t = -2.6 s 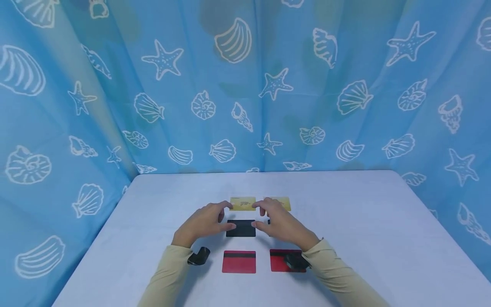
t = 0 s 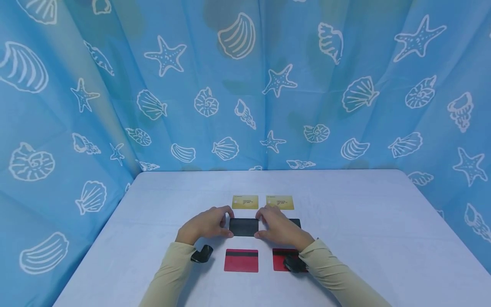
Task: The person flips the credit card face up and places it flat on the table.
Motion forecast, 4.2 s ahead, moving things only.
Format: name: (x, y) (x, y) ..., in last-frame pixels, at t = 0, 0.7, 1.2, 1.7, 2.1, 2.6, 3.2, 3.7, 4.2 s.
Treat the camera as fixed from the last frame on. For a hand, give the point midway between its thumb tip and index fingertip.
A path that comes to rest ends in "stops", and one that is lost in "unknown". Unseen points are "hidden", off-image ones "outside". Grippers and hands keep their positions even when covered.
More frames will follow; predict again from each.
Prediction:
left hand: (237, 225) (237, 224) (237, 224) (242, 222) (246, 221) (252, 221) stops

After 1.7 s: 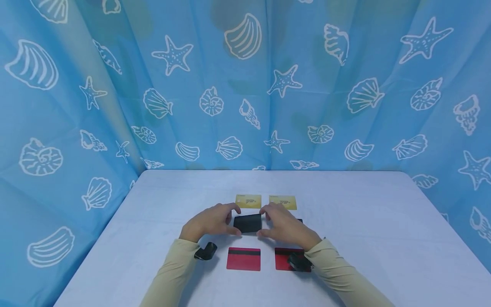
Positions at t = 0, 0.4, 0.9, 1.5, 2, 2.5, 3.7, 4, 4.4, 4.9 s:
left hand: (245, 221) (249, 220) (255, 220) (258, 221) (259, 221) (258, 221) (258, 217) (259, 217) (256, 214) (250, 211)

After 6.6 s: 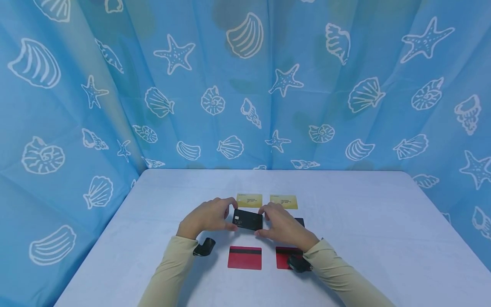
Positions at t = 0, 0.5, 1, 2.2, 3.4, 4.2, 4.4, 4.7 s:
left hand: (241, 217) (241, 220) (240, 221) (240, 222) (241, 220) (256, 199) (264, 198) (271, 201)

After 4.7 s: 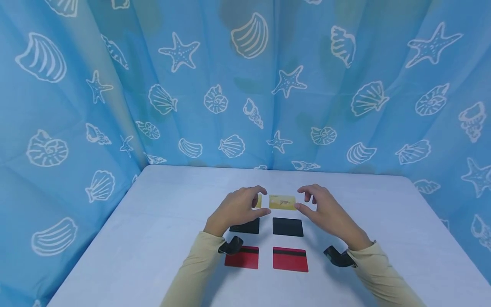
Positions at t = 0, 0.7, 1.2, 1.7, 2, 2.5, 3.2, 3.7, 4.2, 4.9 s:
left hand: (271, 201) (276, 212) (277, 221) (278, 224) (278, 224) (277, 224) (276, 224) (276, 224) (276, 224) (284, 221)
right hand: (299, 198) (299, 211) (299, 220) (300, 226) (300, 227) (299, 227) (298, 227) (299, 229) (299, 228) (299, 224)

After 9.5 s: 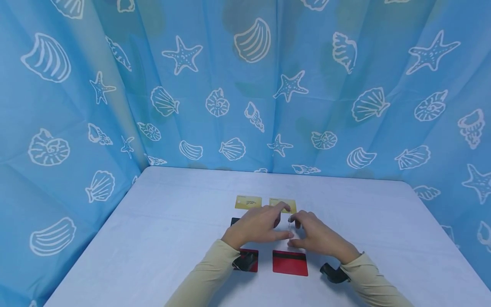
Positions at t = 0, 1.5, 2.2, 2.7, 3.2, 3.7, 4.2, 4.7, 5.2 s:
left hand: (293, 220) (278, 217) (276, 222) (275, 224) (275, 225) (274, 225) (274, 224) (274, 208) (263, 214)
right hand: (291, 230) (296, 226) (296, 229) (295, 230) (295, 229) (295, 229) (296, 228) (296, 219) (283, 221)

